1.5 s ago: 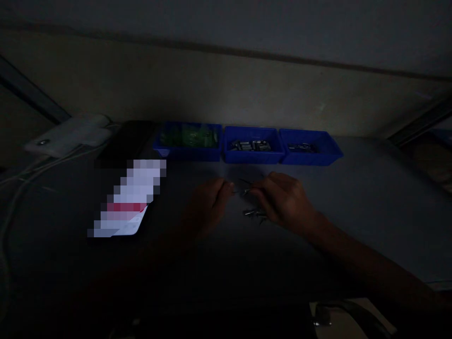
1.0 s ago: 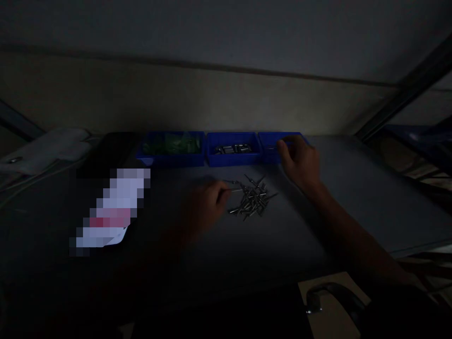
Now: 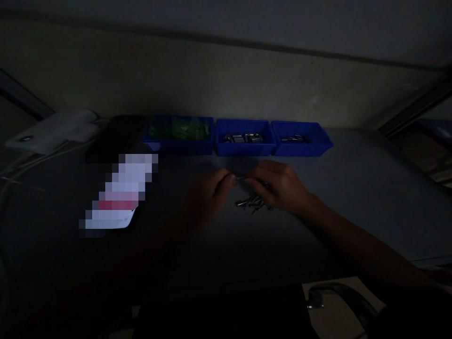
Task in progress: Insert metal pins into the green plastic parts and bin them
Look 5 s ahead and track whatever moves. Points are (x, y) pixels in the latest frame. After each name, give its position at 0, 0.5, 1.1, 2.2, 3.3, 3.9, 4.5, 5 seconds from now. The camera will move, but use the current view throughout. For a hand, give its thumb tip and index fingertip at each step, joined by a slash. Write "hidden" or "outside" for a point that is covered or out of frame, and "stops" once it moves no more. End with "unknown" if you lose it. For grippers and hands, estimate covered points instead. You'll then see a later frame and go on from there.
metal pin: (240, 176) (287, 138) hidden hidden hidden hidden hidden hidden
metal pin: hidden (240, 193) (238, 178) (290, 136) hidden hidden hidden hidden
metal pin: hidden hidden hidden (244, 197) (239, 179) hidden hidden hidden
metal pin: hidden hidden hidden hidden hidden (247, 199) (242, 184) (285, 141)
left hand: (234, 180)/(234, 189) (233, 193)/(233, 196) (230, 182)/(232, 183) (236, 201)/(237, 199) (230, 180)/(232, 185) (236, 202)/(238, 205) (233, 186)/(235, 186) (243, 200)/(240, 199)
right hand: (247, 182)/(246, 181) (285, 141)/(291, 139) (245, 181)/(246, 184) (293, 136)/(297, 137) (246, 184)/(244, 182) (270, 159)/(280, 172) (247, 186)/(249, 191) (281, 148)/(281, 154)

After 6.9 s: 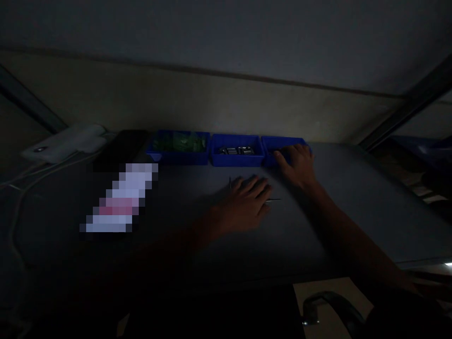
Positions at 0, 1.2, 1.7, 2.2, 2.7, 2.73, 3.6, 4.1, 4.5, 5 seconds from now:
metal pin: hidden (226, 192) (227, 173) (228, 169) (230, 170) (229, 169) (228, 172) (235, 168) hidden hidden
left hand: (271, 207)/(274, 191) (219, 192)/(226, 189) (218, 172)/(219, 175) (221, 168)/(224, 168) (222, 166)/(224, 173) (222, 167)/(225, 173) (223, 175)/(224, 181) (228, 171)/(231, 175) (231, 179)/(233, 181) (227, 180)/(231, 182)
right hand: (277, 153)/(280, 152) (251, 184)/(248, 178) (238, 181)/(236, 173) (232, 174)/(233, 176) (233, 174)/(234, 172) (233, 174)/(234, 173) (229, 176)/(234, 175) (239, 167)/(243, 177) (254, 154)/(256, 168) (254, 153)/(254, 162)

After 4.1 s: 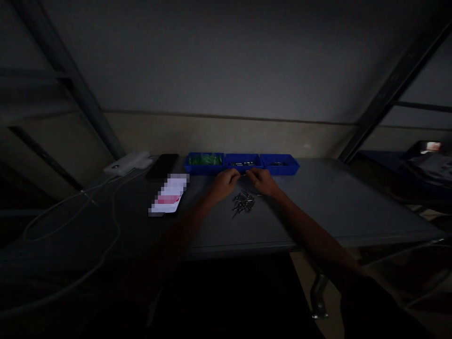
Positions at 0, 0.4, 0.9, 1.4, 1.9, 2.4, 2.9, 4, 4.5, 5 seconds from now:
left hand: (238, 176)/(240, 179) (240, 182)/(241, 184) (237, 184)/(240, 186) (239, 178)/(240, 180) (239, 177)/(240, 180) (233, 171)/(234, 179) (241, 180)/(244, 178) (239, 176)/(239, 180) (241, 189)/(243, 190) (239, 189)/(239, 193)
right hand: (245, 172)/(249, 181) (255, 164)/(257, 174) (255, 163)/(256, 171) (241, 173)/(242, 181) (241, 174)/(243, 180) (242, 175)/(244, 179) (261, 158)/(260, 169) (248, 174)/(248, 179) (259, 165)/(262, 175) (270, 157)/(267, 162)

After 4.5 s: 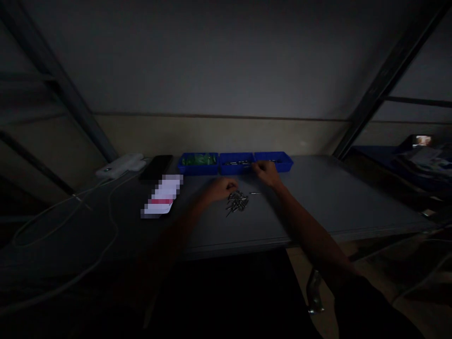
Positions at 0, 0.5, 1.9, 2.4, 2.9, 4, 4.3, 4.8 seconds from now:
metal pin: hidden hidden hidden hidden (227, 179) (235, 173) hidden hidden
left hand: (235, 189)/(237, 190) (233, 188)/(234, 192) (230, 194)/(225, 197) (223, 188)/(221, 191) (223, 179)/(229, 176) (231, 176)/(232, 176) (236, 191)/(238, 189) (234, 188)/(234, 191)
right hand: (252, 164)/(256, 173) (263, 155)/(260, 160) (270, 153)/(273, 160) (228, 178)/(233, 181) (228, 182)/(230, 181) (237, 174)/(240, 184) (262, 154)/(263, 167) (239, 171)/(242, 176)

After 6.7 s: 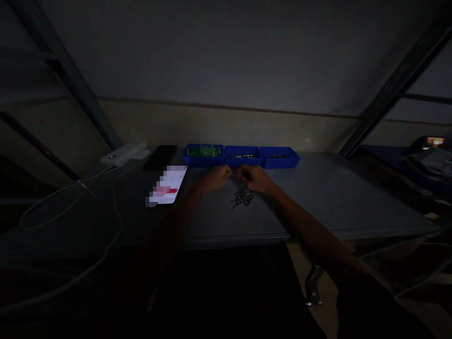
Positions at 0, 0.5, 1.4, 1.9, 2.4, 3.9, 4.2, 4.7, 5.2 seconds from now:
left hand: (230, 174)/(232, 178) (235, 170)/(235, 169) (234, 183)/(234, 187) (230, 166)/(232, 163) (236, 168)/(234, 167) (238, 184)/(237, 187) (237, 175)/(235, 181) (235, 166)/(231, 175) (235, 166)/(233, 172)
right hand: (238, 178)/(237, 176) (244, 166)/(243, 170) (275, 150)/(276, 153) (240, 172)/(238, 171) (242, 166)/(240, 171) (264, 159)/(264, 159) (248, 163)/(248, 164) (241, 172)/(239, 173) (240, 169)/(239, 170)

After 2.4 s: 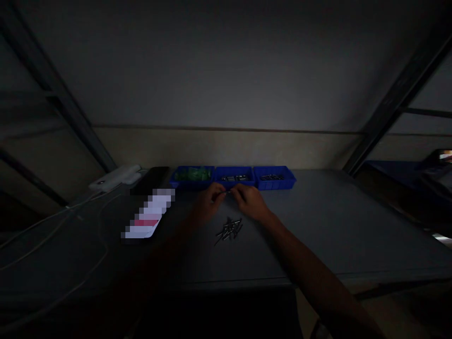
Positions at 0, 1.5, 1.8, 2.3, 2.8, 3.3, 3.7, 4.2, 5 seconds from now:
left hand: (224, 194)/(224, 192) (227, 211)/(226, 214) (226, 201)/(224, 207) (223, 192)/(220, 200) (223, 192)/(222, 198) (226, 198)/(229, 199) (226, 211)/(228, 213) (222, 196)/(226, 198) (221, 190)/(222, 197)
right hand: (231, 191)/(230, 196) (258, 180)/(259, 180) (239, 187)/(240, 186) (231, 198)/(229, 198) (229, 195)/(229, 195) (238, 185)/(239, 192) (274, 173)/(274, 174) (239, 188)/(238, 187) (229, 196)/(228, 194)

